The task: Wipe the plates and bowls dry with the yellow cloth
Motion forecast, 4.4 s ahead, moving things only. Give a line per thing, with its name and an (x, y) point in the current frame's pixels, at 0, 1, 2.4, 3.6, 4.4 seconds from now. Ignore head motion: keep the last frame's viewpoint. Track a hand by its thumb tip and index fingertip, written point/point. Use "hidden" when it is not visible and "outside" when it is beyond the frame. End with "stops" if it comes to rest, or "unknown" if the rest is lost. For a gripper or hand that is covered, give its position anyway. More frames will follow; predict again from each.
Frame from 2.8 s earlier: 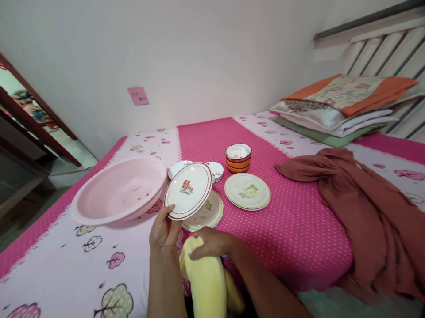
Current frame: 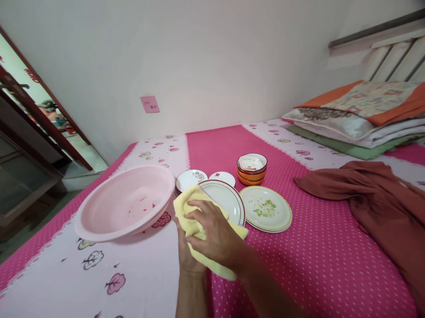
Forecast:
yellow cloth: (203, 228) (222, 227) (199, 229) (221, 219) (233, 209)
red-rimmed plate with red motif: hidden (226, 219) (189, 205) (223, 211) (197, 210)
right hand: (192, 237)/(183, 221) (206, 228)/(189, 203) (208, 203)/(208, 202) (216, 197)/(219, 193) (234, 219)/(222, 211)

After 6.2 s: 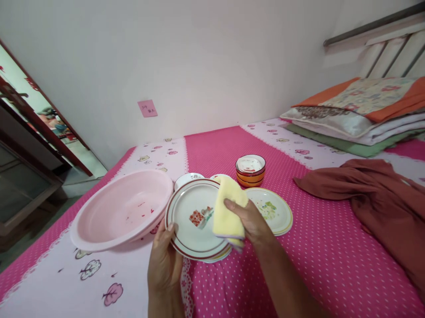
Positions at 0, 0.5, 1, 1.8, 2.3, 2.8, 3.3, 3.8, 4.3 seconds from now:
yellow cloth: (229, 212) (218, 215) (200, 220) (195, 227) (250, 189) (210, 208) (233, 205) (213, 217) (214, 209)
red-rimmed plate with red motif: (199, 218) (186, 218) (172, 210) (196, 210) (195, 207) (201, 208) (207, 209) (193, 207) (213, 213)
left hand: (178, 221)/(175, 211) (163, 222)/(159, 212) (151, 223)/(148, 214) (179, 218)/(180, 202) (186, 223)/(176, 207) unknown
right hand: (222, 202)/(221, 195) (216, 206)/(212, 199) (195, 217)/(199, 202) (206, 227)/(194, 218) (249, 185)/(253, 178) (215, 219)/(204, 189) (229, 190)/(230, 184) (220, 216)/(210, 199) (221, 209)/(212, 187)

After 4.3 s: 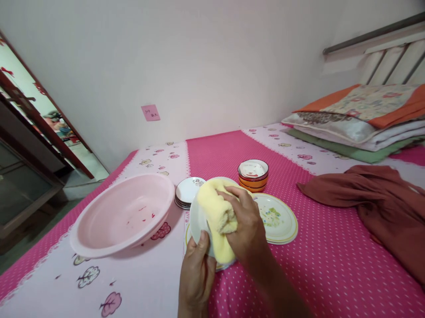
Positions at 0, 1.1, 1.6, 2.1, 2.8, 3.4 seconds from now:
yellow cloth: (218, 215) (193, 229) (230, 210) (203, 232) (201, 229) (230, 239)
red-rimmed plate with red motif: (216, 219) (195, 211) (216, 219) hidden hidden (215, 201)
left hand: (206, 227)/(204, 211) (189, 235)/(184, 220) (203, 234)/(204, 222) (178, 224)/(175, 214) (156, 240)/(183, 213) (175, 221)/(174, 221)
right hand: (225, 215)/(216, 192) (198, 240)/(186, 215) (231, 207)/(232, 189) (210, 242)/(203, 209) (181, 251)/(194, 211) (229, 206)/(224, 199)

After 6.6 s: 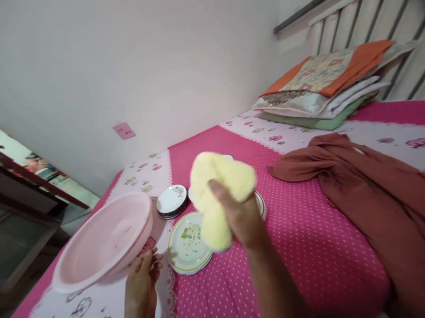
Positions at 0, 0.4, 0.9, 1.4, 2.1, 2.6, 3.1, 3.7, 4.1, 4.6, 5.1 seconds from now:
yellow cloth: (218, 193) (235, 187) (226, 191) (228, 190) (199, 232) (206, 222) (188, 214) (170, 229) (189, 220) (164, 252) (195, 217)
yellow-rimmed plate with green leaf pattern: (190, 241) (190, 241) (192, 242) (185, 248) (181, 259) (180, 234) (179, 239) (188, 244) (173, 242) (178, 241) (181, 241)
left hand: (160, 244)/(159, 247) (168, 251)/(165, 257) (176, 250)/(172, 254) (166, 251)/(162, 250) (154, 250)/(152, 244) (161, 250)/(166, 232) (156, 251)/(168, 231) (158, 248)/(167, 230) (143, 256)/(161, 231) (140, 260)/(160, 239) (162, 248)/(169, 233)
right hand: (207, 183)/(209, 166) (238, 170)/(245, 157) (226, 174)/(235, 161) (228, 174)/(238, 160) (181, 225)/(187, 217) (189, 208)/(199, 200) (175, 218)/(189, 194) (173, 252)/(149, 239) (192, 226)/(180, 213) (171, 266)/(147, 263) (197, 216)/(191, 202)

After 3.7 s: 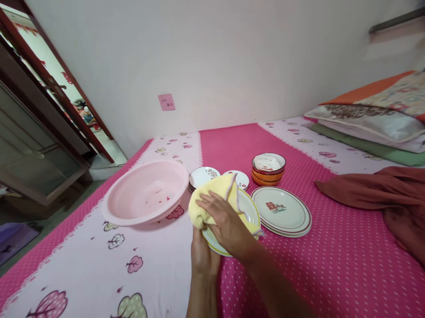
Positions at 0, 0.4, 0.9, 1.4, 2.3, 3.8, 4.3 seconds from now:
yellow cloth: (216, 201) (232, 200) (210, 219) (238, 199) (228, 200) (228, 216) (227, 213)
yellow-rimmed plate with green leaf pattern: (229, 221) (214, 214) (223, 215) (222, 217) (228, 223) (202, 213) (203, 207)
left hand: (197, 214)/(206, 201) (185, 216)/(200, 201) (181, 218)/(202, 207) (201, 215)/(207, 205) (213, 214)/(213, 205) (190, 217)/(186, 206) (188, 214)/(181, 202)
right hand: (215, 223)/(195, 203) (233, 207)/(225, 190) (214, 234)/(194, 222) (241, 199)/(237, 184) (235, 202)/(222, 195) (228, 199)/(226, 197) (224, 202)/(225, 195)

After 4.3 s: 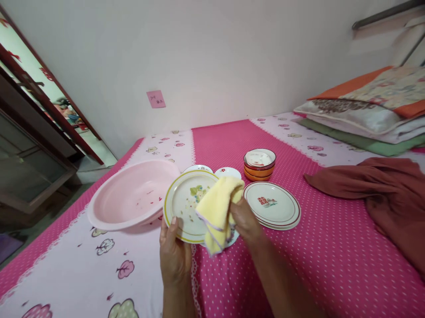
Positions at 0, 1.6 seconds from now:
yellow cloth: (218, 210) (231, 208)
yellow-rimmed plate with green leaf pattern: (193, 207) (196, 190)
left hand: (179, 214)/(172, 202) (172, 207)/(180, 200)
right hand: (215, 200)/(217, 193) (236, 195)/(225, 195)

